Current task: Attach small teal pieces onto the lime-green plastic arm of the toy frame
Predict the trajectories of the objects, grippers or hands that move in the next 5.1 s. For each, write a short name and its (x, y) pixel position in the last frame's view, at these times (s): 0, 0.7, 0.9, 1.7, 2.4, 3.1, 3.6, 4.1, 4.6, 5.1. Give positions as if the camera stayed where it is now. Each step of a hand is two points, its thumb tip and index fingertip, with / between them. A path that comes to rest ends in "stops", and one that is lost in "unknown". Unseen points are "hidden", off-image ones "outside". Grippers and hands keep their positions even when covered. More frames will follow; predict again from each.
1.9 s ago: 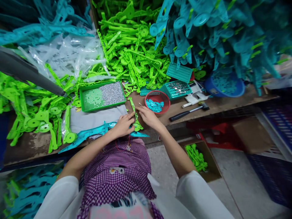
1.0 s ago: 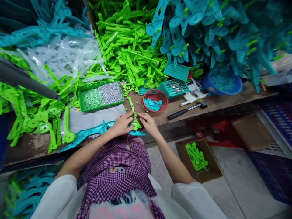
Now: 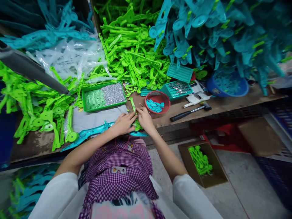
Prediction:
thin red wire: (123, 146) (123, 146) (124, 146) (123, 145) (116, 140) hidden hidden hidden (125, 139) (126, 140)
left hand: (135, 126)/(137, 116) (135, 126)/(138, 116) (134, 126)/(138, 116) (136, 125)/(138, 116) (106, 150)/(108, 144) (118, 143)/(120, 145) (116, 135)/(117, 136) (124, 142)/(125, 132) (137, 119)/(135, 119) (136, 119)/(137, 116)
right hand: (141, 113)/(136, 109) (140, 115)/(135, 111) (141, 115)/(135, 111) (141, 116)/(137, 114) (140, 119)/(138, 117) (120, 148)/(118, 136) (136, 130)/(135, 130) (139, 118)/(139, 116) stops

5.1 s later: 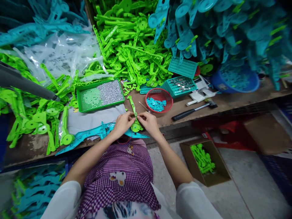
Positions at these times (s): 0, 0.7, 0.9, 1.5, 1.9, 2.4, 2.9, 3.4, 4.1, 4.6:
right hand: (138, 116)/(136, 117) (136, 116)/(137, 116) (135, 116)/(138, 116) (135, 115)/(136, 117) (136, 116)/(137, 118) (136, 116)/(137, 119) (136, 115)/(136, 118) (132, 109)/(132, 107) stops

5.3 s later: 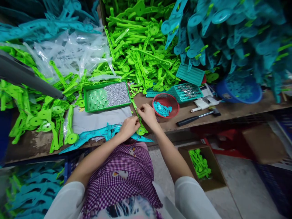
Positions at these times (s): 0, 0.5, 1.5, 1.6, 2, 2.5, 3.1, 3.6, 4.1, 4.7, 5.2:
left hand: (137, 123)/(138, 124) (137, 122)/(138, 123) (140, 124)/(140, 124) (141, 126)/(139, 124) (139, 126)/(138, 126) (139, 125)/(138, 126) (139, 125)/(139, 125) (139, 129)/(141, 126) (133, 134)/(136, 129) (132, 132)/(136, 129) (133, 135)/(136, 132)
right hand: (138, 109)/(138, 110) (138, 112)/(135, 112) (147, 120)/(144, 118) (147, 121)/(144, 118) (153, 136)/(144, 129) unknown

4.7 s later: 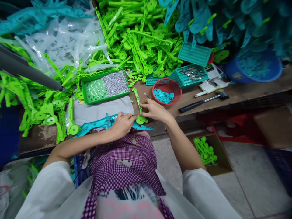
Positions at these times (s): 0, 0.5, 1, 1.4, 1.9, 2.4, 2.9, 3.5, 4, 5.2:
thin red wire: hidden hidden hidden hidden hidden (111, 114) (112, 110) (114, 109) stops
left hand: (132, 121)/(136, 118) (133, 124)/(137, 121) (131, 124)/(136, 121) (131, 125)/(133, 124) (131, 126)/(136, 125) (132, 120)/(134, 118) (129, 118)/(132, 116) (130, 113)/(134, 110) (129, 113)/(134, 113) (130, 116)/(132, 117)
right hand: (141, 113)/(138, 105) (140, 113)/(138, 105) (139, 114)/(138, 105) (140, 115)/(139, 105) (139, 115)/(139, 105) (139, 119)/(138, 115) (133, 122)/(133, 122) (133, 122)/(133, 122) (134, 121)/(132, 122) (146, 115)/(143, 113)

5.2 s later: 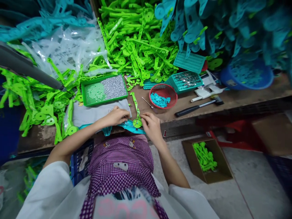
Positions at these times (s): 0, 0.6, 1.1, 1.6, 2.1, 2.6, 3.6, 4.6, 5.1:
translucent white plastic cover piece: hidden hidden hidden hidden (131, 93) (146, 108) (142, 105) (139, 105) (140, 108)
left hand: (127, 119)/(128, 120) (108, 134)/(111, 133) (53, 134)/(56, 132) (71, 149)/(70, 148) (105, 126)/(107, 124) (134, 124)/(135, 120) (138, 123)/(138, 115) stops
right hand: (142, 118)/(139, 116) (121, 114)/(119, 112) (87, 106)/(86, 106) (94, 75)/(92, 75) (126, 95)/(127, 87) (151, 120)/(146, 107) (142, 108)/(142, 103) (138, 107)/(141, 101) (135, 97)/(132, 94)

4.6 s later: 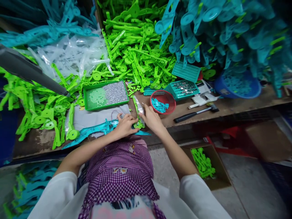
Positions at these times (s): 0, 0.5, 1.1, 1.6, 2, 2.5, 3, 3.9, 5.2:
right hand: (140, 113)/(143, 106) (137, 103)/(134, 99) (142, 105)/(135, 103) (142, 107)/(134, 105) (142, 105)/(135, 103) (144, 104)/(135, 102) (141, 104)/(134, 105) unknown

